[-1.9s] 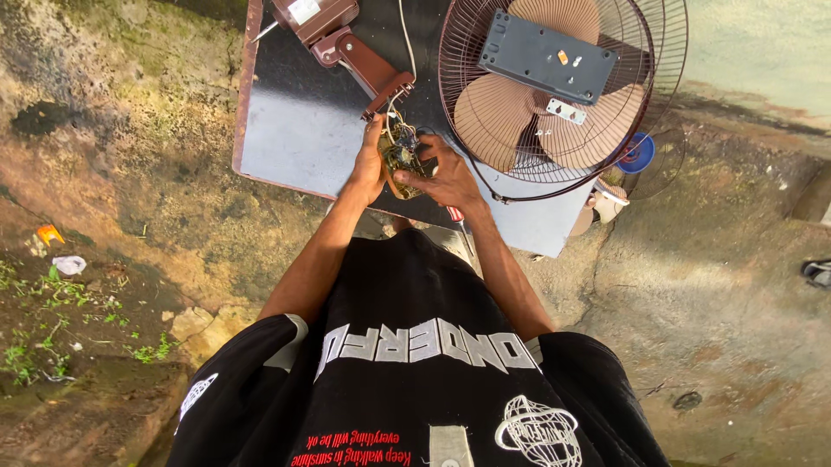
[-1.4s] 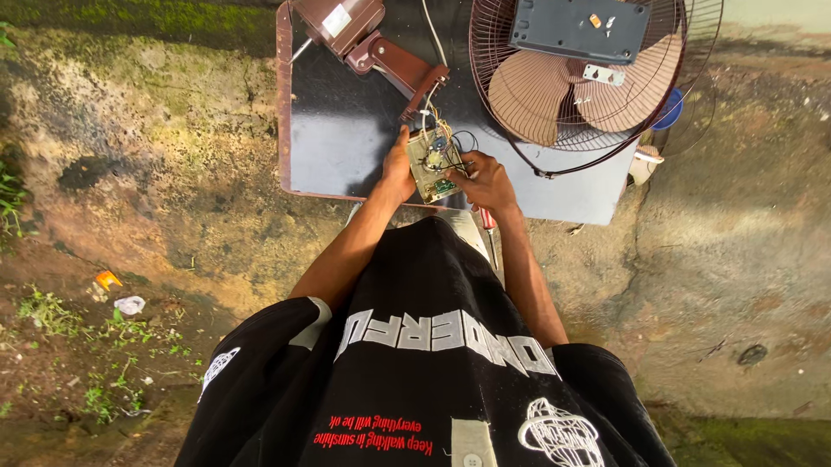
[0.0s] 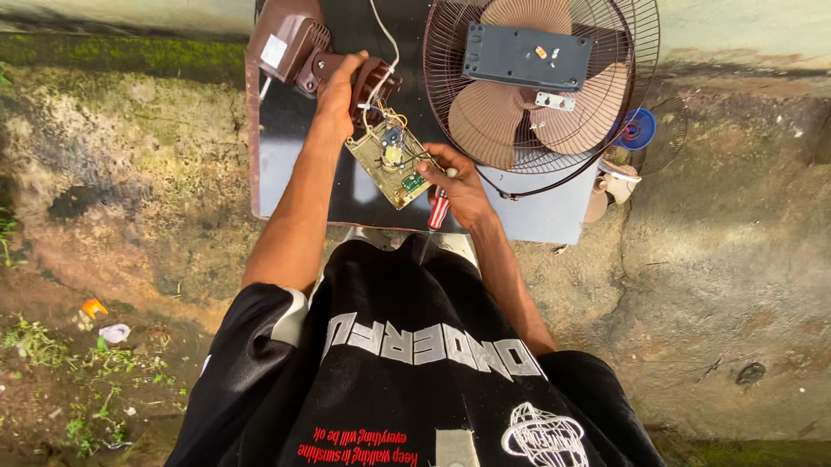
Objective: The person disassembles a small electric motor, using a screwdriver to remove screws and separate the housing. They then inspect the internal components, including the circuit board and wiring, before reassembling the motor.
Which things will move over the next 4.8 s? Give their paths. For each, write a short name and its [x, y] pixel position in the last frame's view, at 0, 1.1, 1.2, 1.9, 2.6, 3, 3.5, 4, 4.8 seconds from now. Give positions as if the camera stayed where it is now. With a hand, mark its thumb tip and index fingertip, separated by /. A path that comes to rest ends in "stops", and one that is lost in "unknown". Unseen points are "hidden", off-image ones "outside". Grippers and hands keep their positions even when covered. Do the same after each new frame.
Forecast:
brown fan motor housing with white cord: [325, 67] [308, 67] [313, 69] [309, 76] [320, 77] [318, 77] [304, 83] [294, 80] [290, 84]
gold control panel with circuit board and wiring: [393, 162] [377, 145] [379, 145] [378, 154] [387, 155] [385, 155] [381, 156] stops
red and white handled screwdriver: [439, 210] [419, 212] [423, 213] [428, 220] [426, 224] [420, 224] [418, 226] stops
left hand: [361, 50]/[370, 57] [287, 51]/[350, 34] [290, 53]/[352, 35] [290, 62]/[343, 37] [308, 67]/[361, 43] [304, 66]/[363, 45] [289, 81]/[363, 70] [349, 131]/[334, 92] [348, 120]/[318, 102]
right hand: [420, 165]/[419, 149] [403, 162]/[407, 133] [403, 162]/[408, 131] [402, 170]/[407, 132] [387, 186]/[408, 134] [382, 184]/[410, 134] [380, 185]/[410, 137] [366, 188]/[398, 136] [364, 187]/[396, 134]

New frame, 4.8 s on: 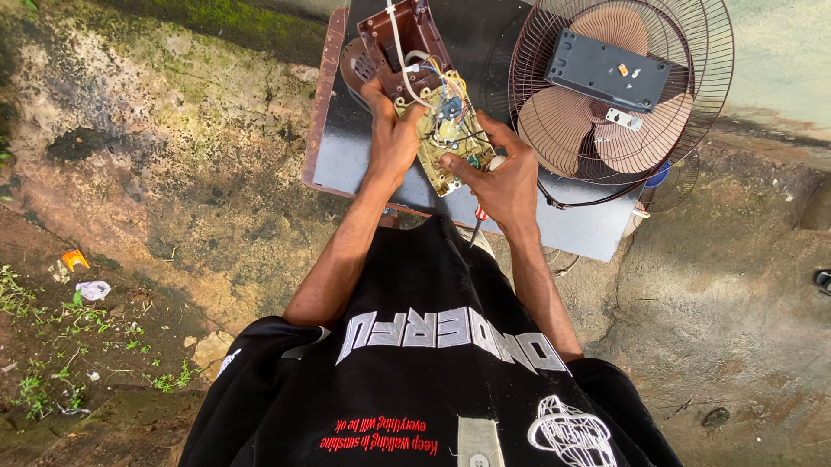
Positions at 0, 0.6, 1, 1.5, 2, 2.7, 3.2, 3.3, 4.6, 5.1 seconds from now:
gold control panel with circuit board and wiring: [449, 134] [452, 133] [457, 135] [453, 131] [473, 126] [461, 125] [461, 132] [462, 131] [459, 133] [454, 139]
red and white handled screwdriver: [482, 210] [486, 208] [488, 209] [491, 203] [504, 198] [488, 197] [489, 200] [490, 199] [496, 203] [527, 115]
left hand: [424, 100]/[396, 79] [415, 111]/[363, 31] [423, 116]/[357, 30] [367, 82]/[351, 37] [361, 83]/[350, 45] [369, 89]/[348, 49] [420, 121]/[351, 55] [421, 121]/[352, 56] [423, 114]/[352, 56] [418, 112]/[349, 46]
right hand: [442, 162]/[477, 116] [446, 165]/[481, 118] [448, 165]/[484, 116] [464, 163]/[479, 118] [476, 156]/[502, 107] [460, 162]/[489, 111] [457, 168]/[486, 115] [458, 169]/[484, 116] [458, 168]/[482, 114] [494, 100]/[499, 82]

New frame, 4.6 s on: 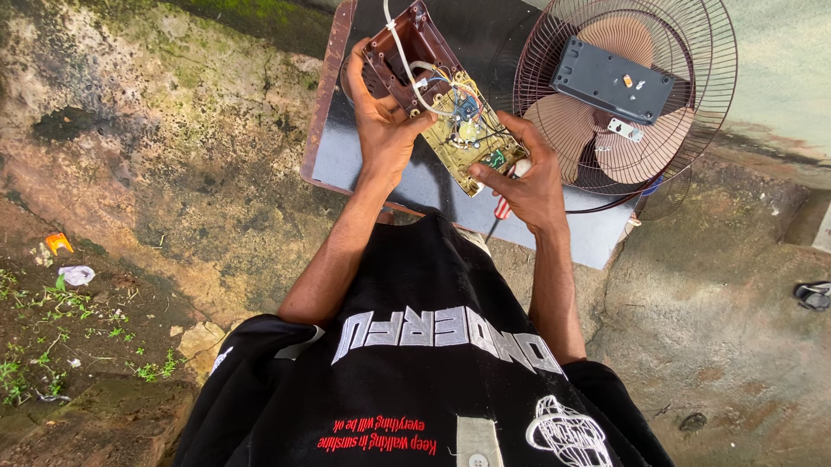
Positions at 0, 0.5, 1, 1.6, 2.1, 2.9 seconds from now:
brown fan motor housing with white cord: [409, 57] [413, 54] [407, 61] [414, 65] [429, 59] [415, 56]
gold control panel with circuit board and wiring: [470, 134] [463, 140] [454, 146] [457, 150] [465, 148] [439, 149]
red and white handled screwdriver: [504, 206] [540, 120] [506, 104] [508, 106] [516, 111] [639, 163]
left hand: [434, 112]/[365, 48] [429, 110]/[362, 37] [423, 116]/[358, 45] [430, 119]/[368, 44] [451, 113]/[394, 30] [425, 116]/[378, 19]
right hand: [468, 170]/[495, 116] [508, 103]/[514, 85] [468, 97]/[465, 85] [468, 99]/[464, 84] [483, 97]/[484, 89] [638, 105]/[635, 108]

